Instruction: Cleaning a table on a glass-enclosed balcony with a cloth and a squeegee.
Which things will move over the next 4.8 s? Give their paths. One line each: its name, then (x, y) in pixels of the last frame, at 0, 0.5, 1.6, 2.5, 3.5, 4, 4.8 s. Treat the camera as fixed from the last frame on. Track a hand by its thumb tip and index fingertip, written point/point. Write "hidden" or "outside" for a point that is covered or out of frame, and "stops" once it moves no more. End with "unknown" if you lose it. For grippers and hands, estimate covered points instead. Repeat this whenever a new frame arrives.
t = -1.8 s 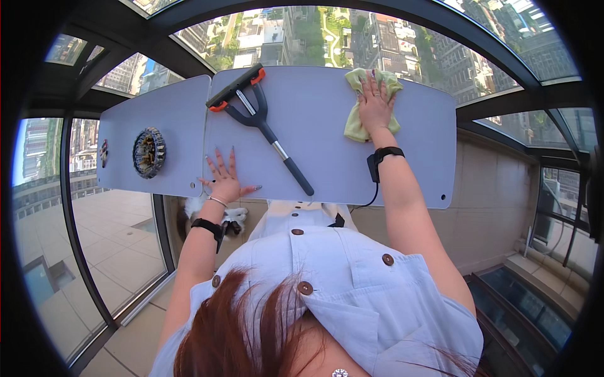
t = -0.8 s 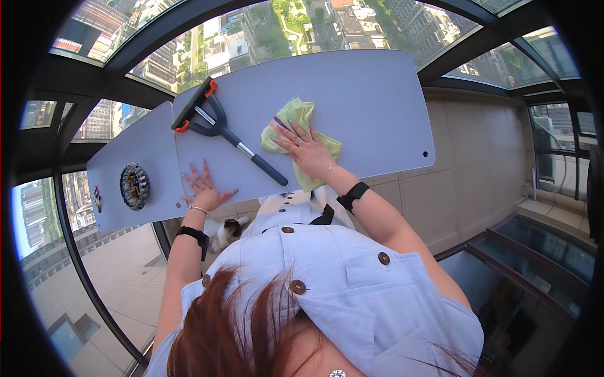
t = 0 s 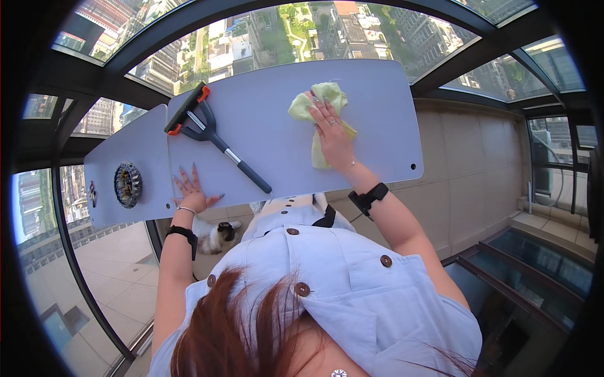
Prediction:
light green striped cloth: (321, 118) (283, 116) (361, 157) (360, 177) (227, 220) (208, 225) (237, 197)
left hand: (218, 200)/(191, 168) (219, 200)/(192, 167) (217, 198)/(192, 166) (216, 193)/(192, 163) (218, 238)/(221, 210) (178, 231)/(176, 214) (148, 209)/(153, 202)
right hand: (320, 127)/(311, 109) (273, 123)/(264, 107) (356, 170)/(352, 152) (365, 194)/(361, 178) (250, 202)/(217, 203) (236, 212)/(224, 201) (263, 185)/(258, 199)

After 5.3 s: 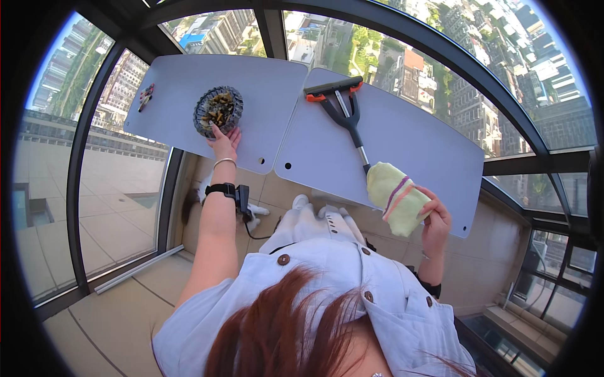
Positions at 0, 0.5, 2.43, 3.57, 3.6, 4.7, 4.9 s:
light green striped cloth: (396, 198) (411, 203) (428, 228) (281, 114) (280, 108) (253, 83) (259, 66)
round glass ashtray with cigarette butts: (218, 112) (223, 115) (421, 146) stops
left hand: (213, 123)/(212, 135) (218, 132)/(216, 131) (414, 149)/(394, 135) (239, 117)/(240, 110) (235, 114)/(237, 106) (240, 79)/(244, 76) (249, 67)/(249, 55)
right hand: (429, 209)/(424, 214) (439, 218)/(435, 222) (456, 248)/(452, 252) (303, 102)/(300, 100) (302, 93)/(299, 91) (266, 75)/(266, 74) (268, 60)/(270, 60)

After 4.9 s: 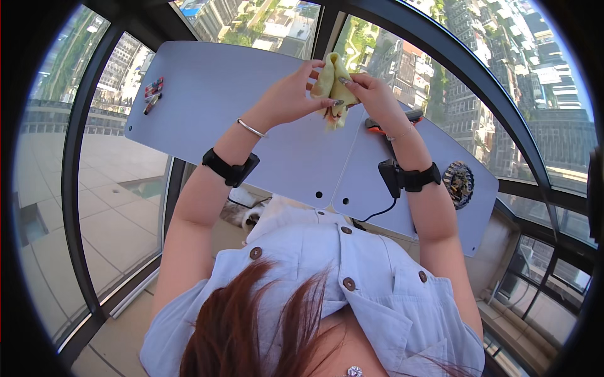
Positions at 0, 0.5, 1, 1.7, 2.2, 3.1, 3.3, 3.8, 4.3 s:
light green striped cloth: (334, 89) (331, 53) (324, 92) (319, 108) (311, 135) (310, 136) (309, 138) (306, 142) (309, 147)
left hand: (329, 93)/(323, 71) (296, 59)/(305, 52) (318, 106)/(317, 77) (309, 135)/(309, 101) (305, 163)/(300, 127) (302, 165)/(295, 135) (283, 166)/(270, 141) (223, 190)/(204, 177) (186, 157)/(180, 156)
right hand: (346, 83)/(343, 80) (371, 70)/(365, 63) (327, 97)/(332, 78) (315, 126)/(324, 102) unknown

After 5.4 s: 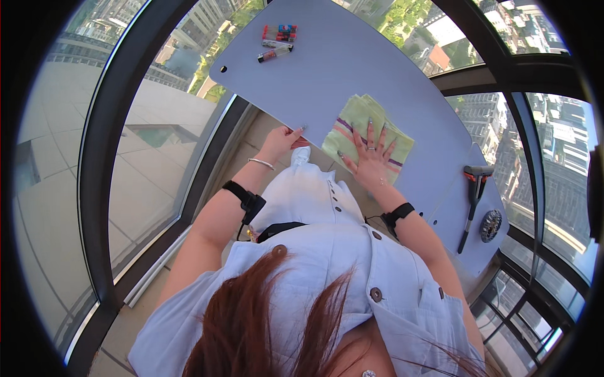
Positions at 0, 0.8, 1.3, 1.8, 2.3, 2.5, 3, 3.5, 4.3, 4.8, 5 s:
light green striped cloth: (368, 140) (359, 136) (361, 138) (385, 95) (346, 33) (332, 21) (301, 28) (333, 47) (415, 135) (404, 97) (409, 97)
bunch of colorful lighters: (277, 41) (277, 41) (291, 41) (276, 52) (278, 52) (281, 55) (284, 61) (274, 65) (302, 9) (308, 13) (310, 17)
left hand: (301, 128)/(301, 136) (271, 72)/(273, 44) (293, 62)/(298, 30) (279, 77)/(285, 47) (282, 79)/(288, 50) (284, 81)/(292, 52) (287, 88)/(294, 62) (273, 84)/(283, 64) (300, 19)/(300, 6) (303, 24)/(305, 10) (302, 29)/(304, 11)
right hand: (346, 156)/(357, 129) (331, 149)/(344, 122) (335, 147)/(352, 123) (363, 92)/(386, 81) (319, 35)/(337, 18) (305, 24)/(321, 7) (275, 47)/(268, 30) (310, 71)/(304, 51) (399, 134)/(415, 125) (380, 89)/(395, 81) unknown

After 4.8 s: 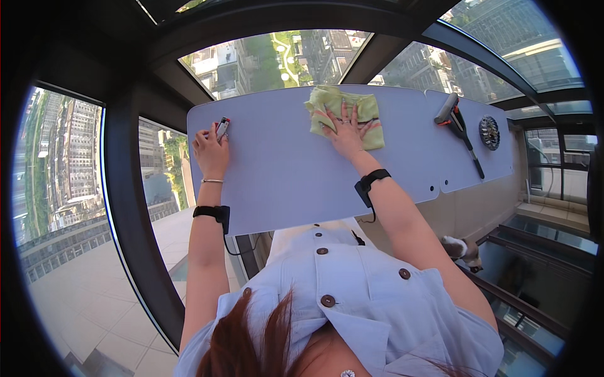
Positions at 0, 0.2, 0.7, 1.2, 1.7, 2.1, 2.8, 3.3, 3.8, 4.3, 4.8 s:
light green striped cloth: (345, 117) (348, 113) (355, 104) (402, 124) (301, 125) (298, 181) (418, 168) (303, 166) (241, 186) (274, 200) (411, 167)
left hand: (224, 137)/(214, 124) (228, 141)/(214, 126) (216, 184)/(191, 176) (206, 183)/(188, 179) (210, 179)/(189, 173) (217, 181)/(189, 172) (205, 175)/(191, 173) (183, 182)/(199, 174) (185, 198)/(198, 187) (211, 192)/(201, 179) (205, 185)/(188, 178)

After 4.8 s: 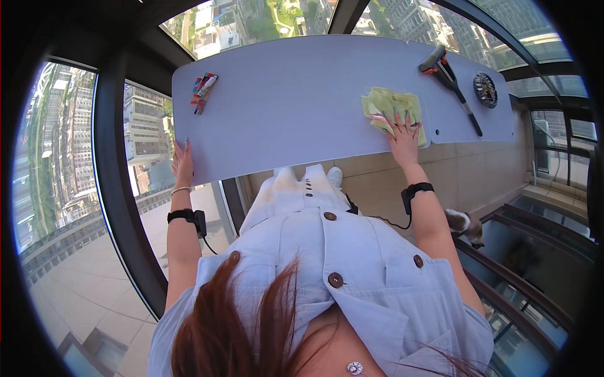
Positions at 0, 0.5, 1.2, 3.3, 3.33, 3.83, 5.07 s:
light green striped cloth: (394, 114) (308, 107) (398, 103) (427, 149) (429, 151) (410, 164) (396, 165)
right hand: (382, 133)/(380, 117) (299, 134)/(289, 118) (391, 115)/(395, 101) (429, 163)/(432, 159) (431, 163)/(433, 161) (428, 154)/(427, 159) (405, 140)/(409, 143)

